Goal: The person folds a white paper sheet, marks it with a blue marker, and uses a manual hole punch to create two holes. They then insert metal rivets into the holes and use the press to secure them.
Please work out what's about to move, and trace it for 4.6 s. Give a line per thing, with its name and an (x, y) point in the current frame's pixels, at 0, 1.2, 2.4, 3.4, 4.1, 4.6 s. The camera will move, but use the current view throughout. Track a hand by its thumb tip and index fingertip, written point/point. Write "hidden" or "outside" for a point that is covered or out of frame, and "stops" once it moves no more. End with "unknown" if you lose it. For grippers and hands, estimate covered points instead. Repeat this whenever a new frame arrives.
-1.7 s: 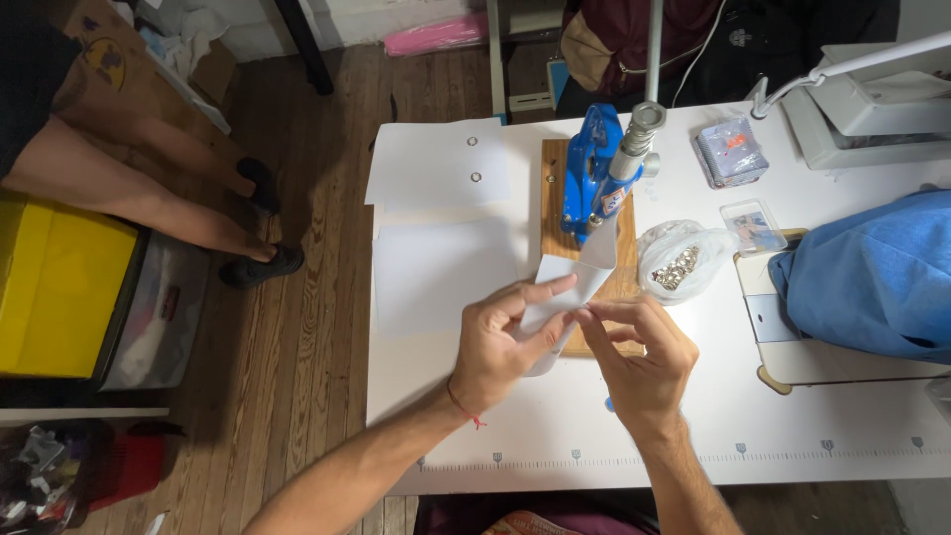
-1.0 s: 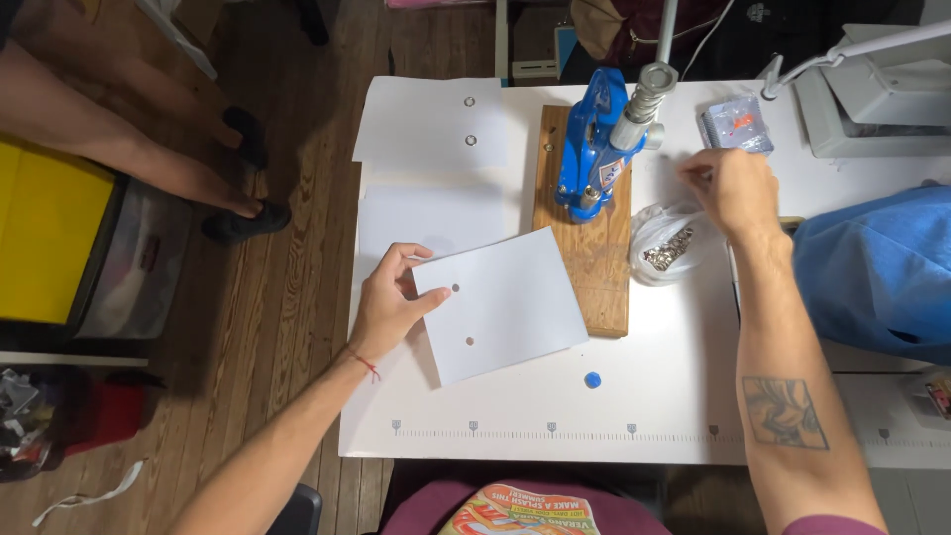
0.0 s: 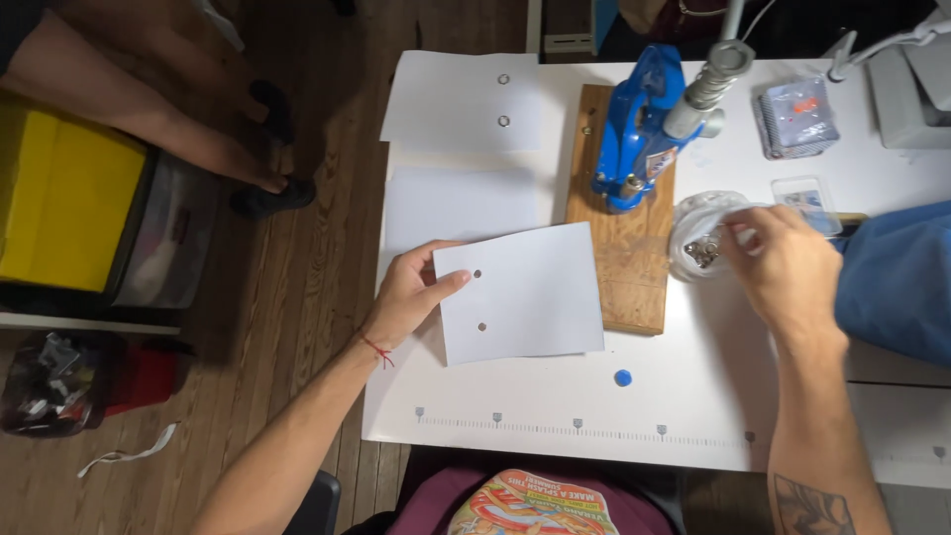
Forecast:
white paper sheet with two holes: (520, 293) (535, 325) (567, 345) (545, 380) (541, 344) (521, 341)
silver metal eyelet: hidden (711, 355) (585, 337) hidden (533, 321) (507, 323)
left hand: (470, 276)/(471, 252) (597, 326)/(602, 347) (562, 326)/(582, 326) (529, 364)/(528, 357) (519, 332)/(524, 318) (495, 334)/(493, 319)
right hand: (723, 230)/(728, 226) (708, 361)/(721, 358) (578, 343)/(593, 331) (738, 269)/(731, 264) (722, 247)/(734, 244) (752, 239)/(757, 244)

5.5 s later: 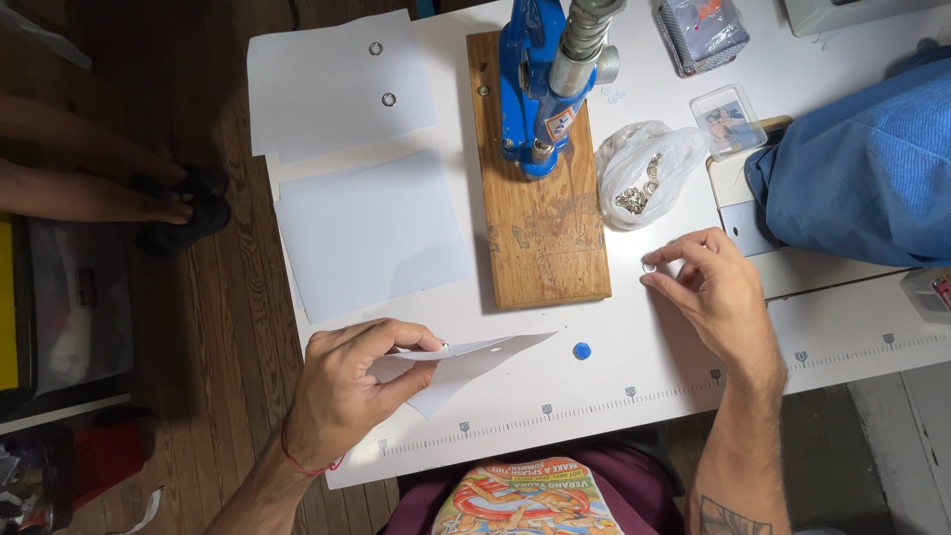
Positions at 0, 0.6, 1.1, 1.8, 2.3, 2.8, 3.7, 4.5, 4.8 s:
white paper sheet with two holes: (458, 364) (470, 367) (495, 317) (497, 301) (502, 310) (485, 482) (519, 465) (517, 486) (538, 449)
silver metal eyelet: (444, 346) (452, 342) (450, 307) (454, 282) (461, 284) hidden hidden (496, 487) (473, 480)
thin metal washer ring: hidden (653, 259) (650, 263) (660, 256) (669, 249) hidden hidden hidden hidden
left hand: (436, 358)/(428, 347) (445, 357)/(439, 348) (445, 317)/(440, 303) (450, 289)/(449, 293) (457, 290)/(455, 284) (379, 428)/(453, 434) (464, 434)/(473, 427) (471, 518)/(477, 495) (462, 503)/(478, 480)
right hand: (646, 277)/(648, 261) (649, 195)/(648, 189) (648, 276)/(646, 260) (652, 270)/(660, 270) (680, 248)/(679, 238) (546, 380)/(540, 382) (506, 406)/(519, 385) (569, 491)/(530, 439) outside/(576, 457)

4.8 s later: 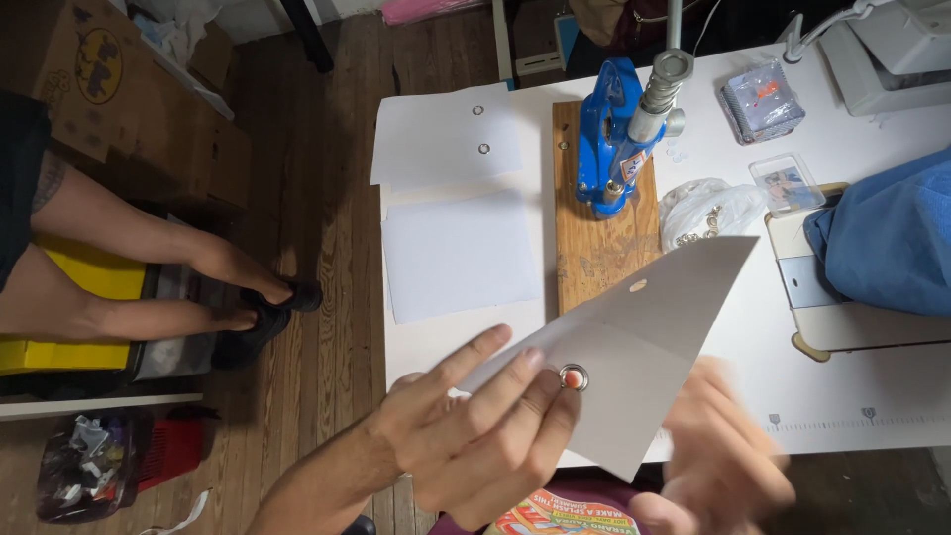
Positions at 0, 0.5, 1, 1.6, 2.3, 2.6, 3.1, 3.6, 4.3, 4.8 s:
white paper sheet with two holes: (624, 357) (627, 284) (568, 308) (591, 249) (601, 244) (599, 241) (601, 241) (599, 247) (599, 237) (600, 237)
metal press lever with blue grip: (675, 22) (675, 22) (675, 22) (675, 22) (675, 22) (675, 22) outside outside (724, 42) (723, 102)
silver metal eyelet: (572, 377) (608, 317) (600, 271) hidden hidden hidden hidden hidden hidden hidden
left hand: (565, 387)/(574, 383) (600, 346)/(603, 326) (601, 285)/(583, 256) (617, 201)/(601, 169) (619, 192)/(609, 185) (618, 192)/(608, 182) (620, 193)/(612, 184) (619, 192)/(607, 183) (616, 189)/(608, 179) (626, 184)/(616, 170)
right hand: (638, 505)/(642, 424) (624, 321)/(615, 310) (597, 262)/(599, 237) (634, 183)/(664, 152) (624, 172)/(660, 137) (644, 148)/(671, 118) unknown

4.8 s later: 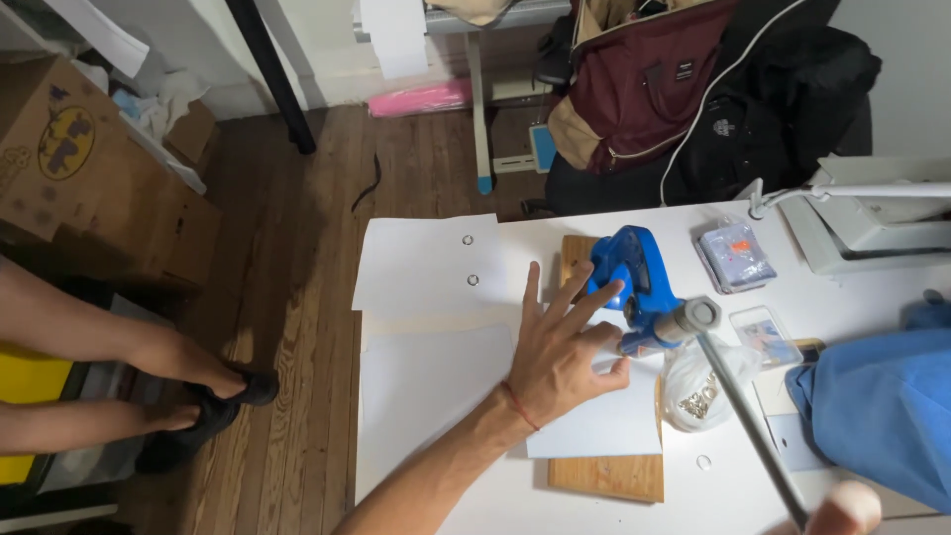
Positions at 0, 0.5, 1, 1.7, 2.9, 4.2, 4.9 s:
white paper sheet with two holes: (597, 404) (592, 394) (592, 407) (532, 484) (532, 459) outside outside
metal press lever with blue grip: (766, 389) (755, 393) (694, 209) stops
silver metal eyelet: hidden hidden (597, 356) (528, 425) (540, 414) outside outside
silver metal eyelet: hidden hidden hidden hidden (652, 475) (580, 508) (587, 531)
left hand: (623, 351)/(613, 335) (613, 369)/(612, 295) (585, 373)/(584, 357) (515, 434)/(514, 415) (511, 417)/(508, 374) (560, 520)/(562, 527) (533, 510)/outside

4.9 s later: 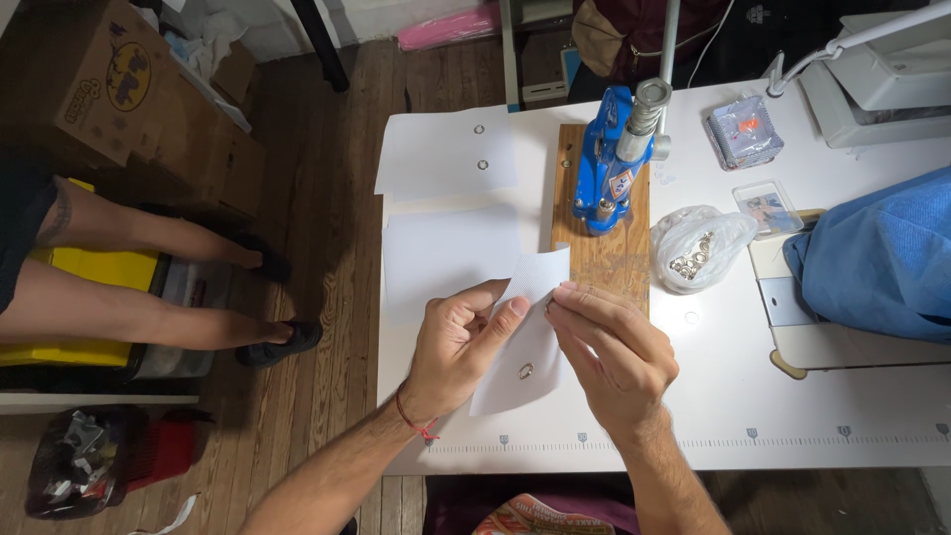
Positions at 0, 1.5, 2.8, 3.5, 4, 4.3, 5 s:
white paper sheet with two holes: (523, 336) (580, 287) (592, 257) (592, 259) (583, 252) (578, 252) (586, 253)
silver metal eyelet: (525, 370) (624, 287) (628, 259) (630, 259) (622, 257) stops
silver metal eyelet: (550, 302) (602, 231) hidden hidden hidden hidden hidden
thin metal washer ring: (691, 317) (691, 317) (691, 317) (656, 213) (611, 209) stops
left hand: (513, 308)/(521, 331) (592, 229)/(573, 195) (599, 206)/(596, 206) (603, 207)/(599, 203) (606, 206)/(602, 204) (604, 208)/(606, 202) (601, 207)/(599, 207)
right hand: (555, 306)/(550, 310) (608, 230)/(642, 196) (707, 300)/(709, 301) (647, 226)/(657, 218) (610, 216)/(613, 204) (608, 209)/(625, 201) (613, 211)/(625, 203)

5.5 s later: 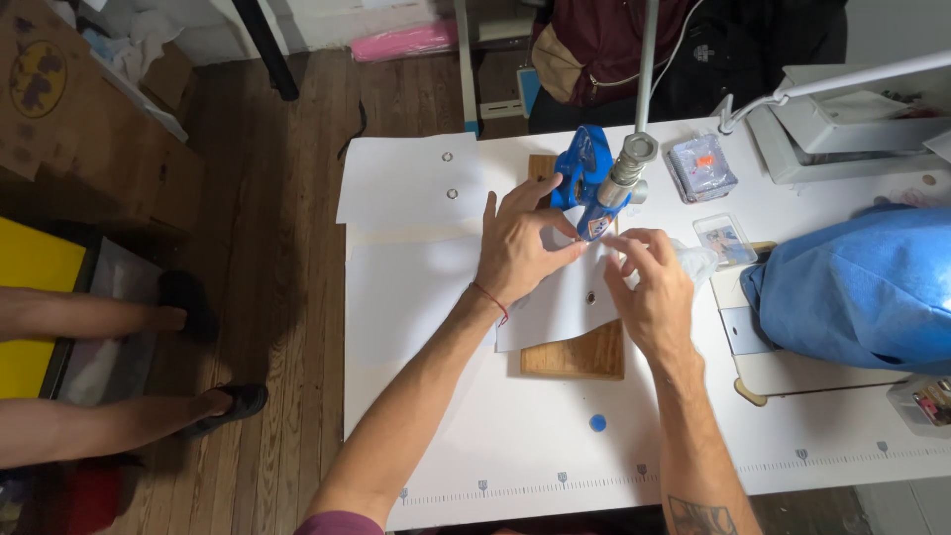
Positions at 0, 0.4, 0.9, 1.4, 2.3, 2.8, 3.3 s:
white paper sheet with two holes: (559, 294) (557, 296) (561, 286) (561, 292) (572, 271) stops
metal press lever with blue grip: (646, 59) (646, 59) (646, 59) (743, 63) (724, 210) (779, 158) (702, 224)
silver metal eyelet: (590, 297) (594, 293) (594, 290) (594, 293) (629, 305) hidden hidden
left hand: (584, 242)/(573, 236) (583, 242)/(570, 238) (586, 247)/(575, 238) (585, 249)/(568, 247) (621, 202)/(630, 179) outside (947, 302)/(938, 271)
right hand: (611, 259)/(600, 249) (618, 257)/(593, 248) (688, 17)/outside outside (834, 236)/(765, 296) unknown

